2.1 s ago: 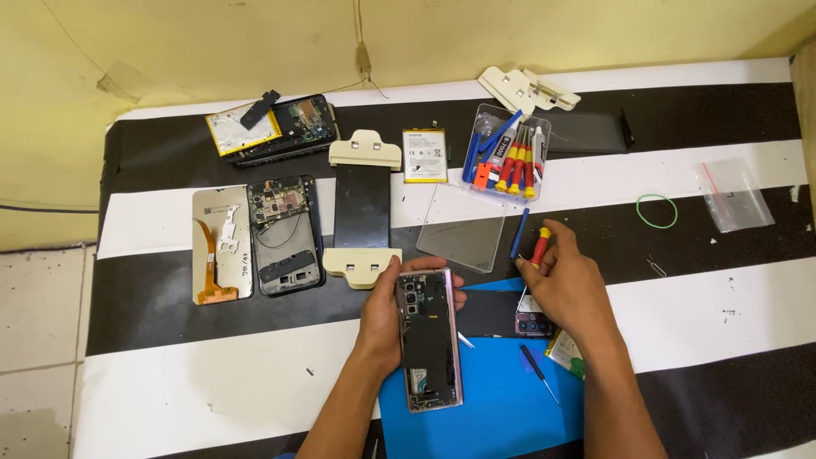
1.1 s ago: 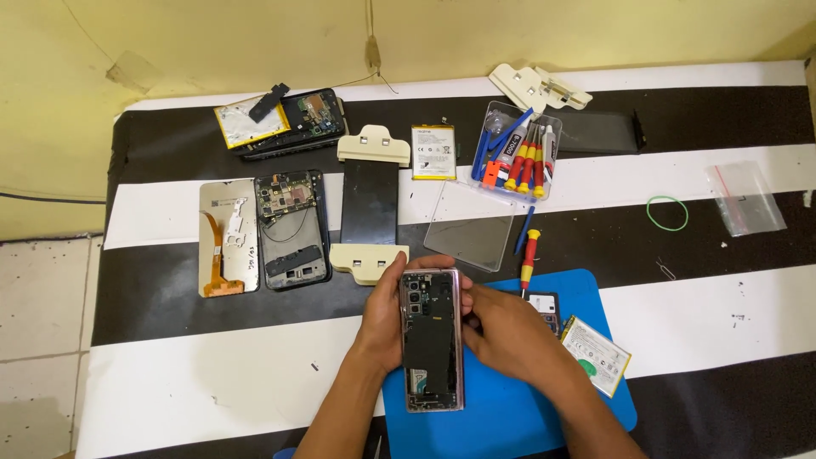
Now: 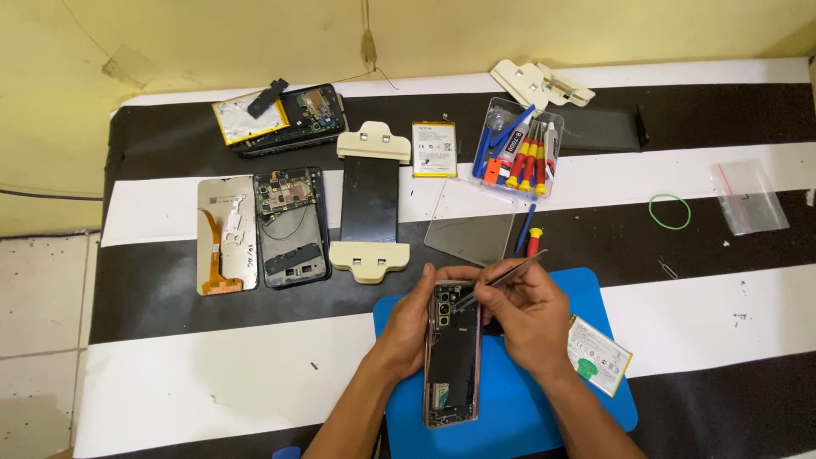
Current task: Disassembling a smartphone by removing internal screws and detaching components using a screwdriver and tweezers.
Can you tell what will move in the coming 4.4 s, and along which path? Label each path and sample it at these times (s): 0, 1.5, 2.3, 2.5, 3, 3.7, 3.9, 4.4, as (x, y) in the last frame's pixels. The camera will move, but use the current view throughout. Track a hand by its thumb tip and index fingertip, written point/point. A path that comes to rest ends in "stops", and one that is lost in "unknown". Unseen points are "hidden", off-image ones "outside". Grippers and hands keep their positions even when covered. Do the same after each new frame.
opened pink-edged smartphone: (454, 352) (451, 352) (427, 347) (431, 350) (437, 345) (447, 347) (455, 336) (456, 333)
red and yellow screwdriver: (532, 250) (532, 250) (532, 250) (532, 250) (548, 291) (512, 269) (511, 265) (522, 270)
silver metal tweezers: (502, 277) (495, 289) (495, 350) (509, 379) stops
left hand: (430, 264)/(476, 271) (428, 262)/(465, 271) (402, 261)/(451, 274) (409, 263)/(458, 276) (403, 263)/(454, 267) (430, 252)/(474, 270) (435, 250)/(474, 261) (446, 245)/(486, 261)
right hand: (481, 287)/(490, 276) (470, 287)/(477, 286) (486, 354)/(506, 370) (526, 263)/(555, 249) (541, 295)/(574, 255) (508, 274)/(551, 252) (511, 272)/(558, 248) (520, 279)/(568, 261)

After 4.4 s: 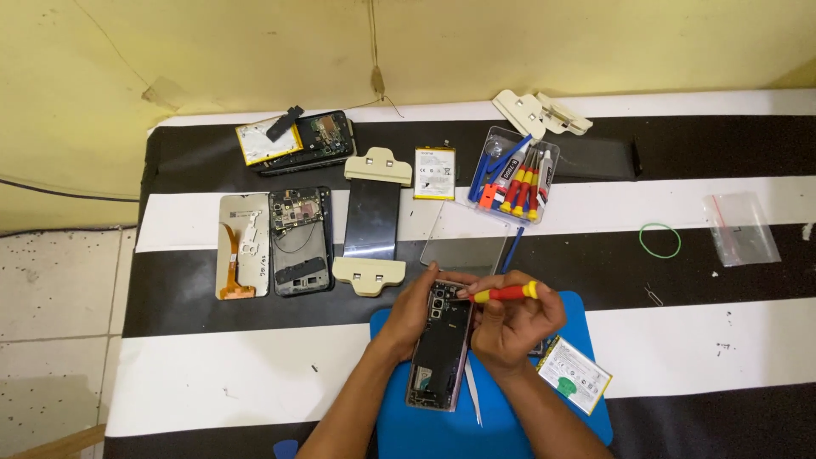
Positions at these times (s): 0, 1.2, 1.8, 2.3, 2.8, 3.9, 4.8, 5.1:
right hand: (499, 301)/(542, 287) (478, 297)/(524, 287) (475, 295)/(523, 288) (475, 297)/(533, 284) (475, 294)/(534, 281) (473, 298)/(516, 292) (481, 304)/(514, 292) (480, 306)/(513, 296)

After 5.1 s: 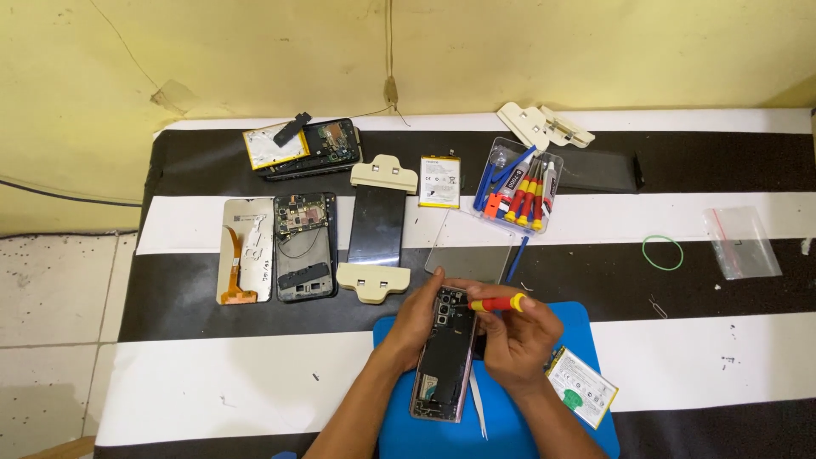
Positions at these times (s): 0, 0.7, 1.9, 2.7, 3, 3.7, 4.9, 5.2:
red and yellow screwdriver: (491, 303) (495, 304) (495, 297) (489, 305) (493, 305) (503, 293) (502, 367) (501, 387)
silver metal tweezers: (477, 402) (477, 402) (477, 402) (477, 402) (477, 402) (477, 402) (489, 323) (493, 301)
left hand: (441, 268)/(472, 287) (443, 267)/(482, 288) (444, 269)/(476, 286) (445, 269)/(481, 289) (444, 270)/(482, 290) (446, 270)/(485, 292) (420, 276)/(465, 287) (424, 272)/(469, 282)
right hand: (486, 312)/(522, 302) (487, 313)/(526, 311) (489, 308)/(527, 295) (488, 314)/(521, 306) (487, 310)/(524, 305) (494, 304)/(541, 283) (475, 381)/(489, 390) (498, 295)/(508, 296)

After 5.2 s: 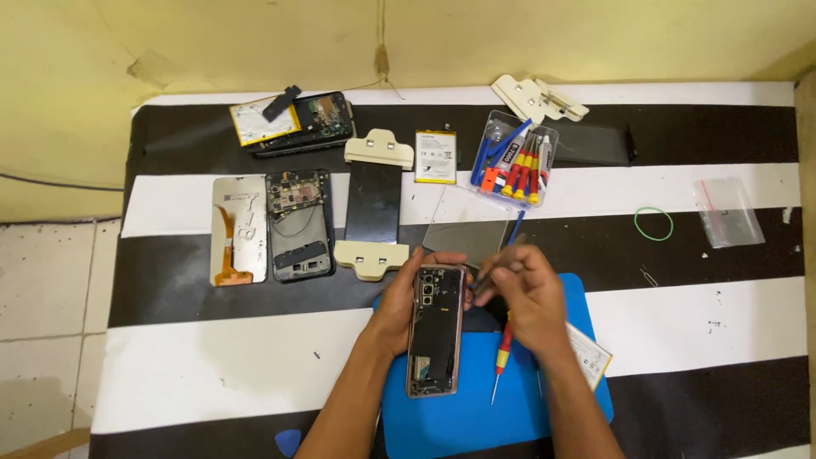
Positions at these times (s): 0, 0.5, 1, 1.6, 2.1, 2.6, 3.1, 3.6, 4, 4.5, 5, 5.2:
silver metal tweezers: (495, 269) (487, 250) (489, 255) (490, 253) (497, 257) (497, 260) (503, 267) (502, 273) (502, 281) stops
left hand: (422, 246)/(467, 255) (441, 247)/(465, 259) (442, 250)/(477, 256) (445, 252)/(481, 258) (443, 253)/(480, 261) (444, 249)/(480, 258) stops
right hand: (497, 266)/(506, 268) (489, 251)/(493, 246) (488, 256)/(494, 252) (488, 252)/(495, 247) (497, 254)/(503, 251) (495, 257)/(501, 258) (497, 265)/(508, 266) (499, 270)/(511, 267) (494, 277)/(506, 277) (482, 285)/(496, 290) (493, 281)/(507, 282) (496, 279)/(510, 279)

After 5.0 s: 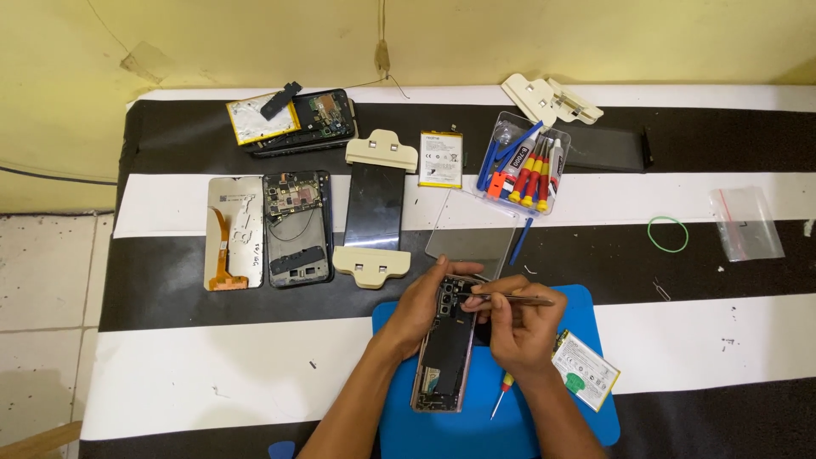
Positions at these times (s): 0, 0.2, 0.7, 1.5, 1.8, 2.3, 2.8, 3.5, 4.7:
red and yellow screwdriver: (506, 382) (506, 382) (506, 382) (506, 382) (506, 382) (506, 382) (506, 382) (533, 370) (545, 270)
silver metal tweezers: (506, 298) (506, 298) (502, 305) (502, 272) (504, 272) (543, 284) (503, 398) (491, 386) (491, 386)
left hand: (441, 256)/(479, 262) (441, 256)/(478, 263) (442, 256)/(481, 270) (449, 261)/(484, 269) (451, 261)/(485, 269) (445, 257)/(487, 269) (460, 299)/(483, 279) (460, 305)/(484, 271) (459, 309)/(478, 269)
right hand: (497, 294)/(512, 296) (501, 292)/(516, 293) (487, 307)/(512, 300) (499, 267)/(507, 263) (502, 271)/(512, 264) (546, 283)/(566, 275) (492, 384)/(511, 378) (500, 368)/(523, 353) (498, 278)/(557, 255)

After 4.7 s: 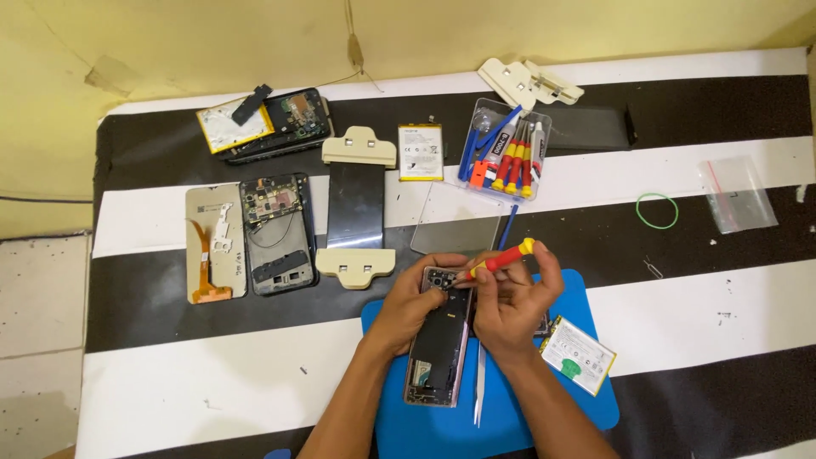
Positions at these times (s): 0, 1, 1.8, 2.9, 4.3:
left hand: (445, 304)/(463, 262) (423, 260)/(461, 255) (427, 258)/(464, 256) (434, 260)/(464, 257) (435, 261)/(466, 259)
right hand: (481, 269)/(539, 242) (484, 283)/(529, 270) (486, 273)/(539, 250) (491, 267)/(544, 240) (498, 259)/(544, 231)

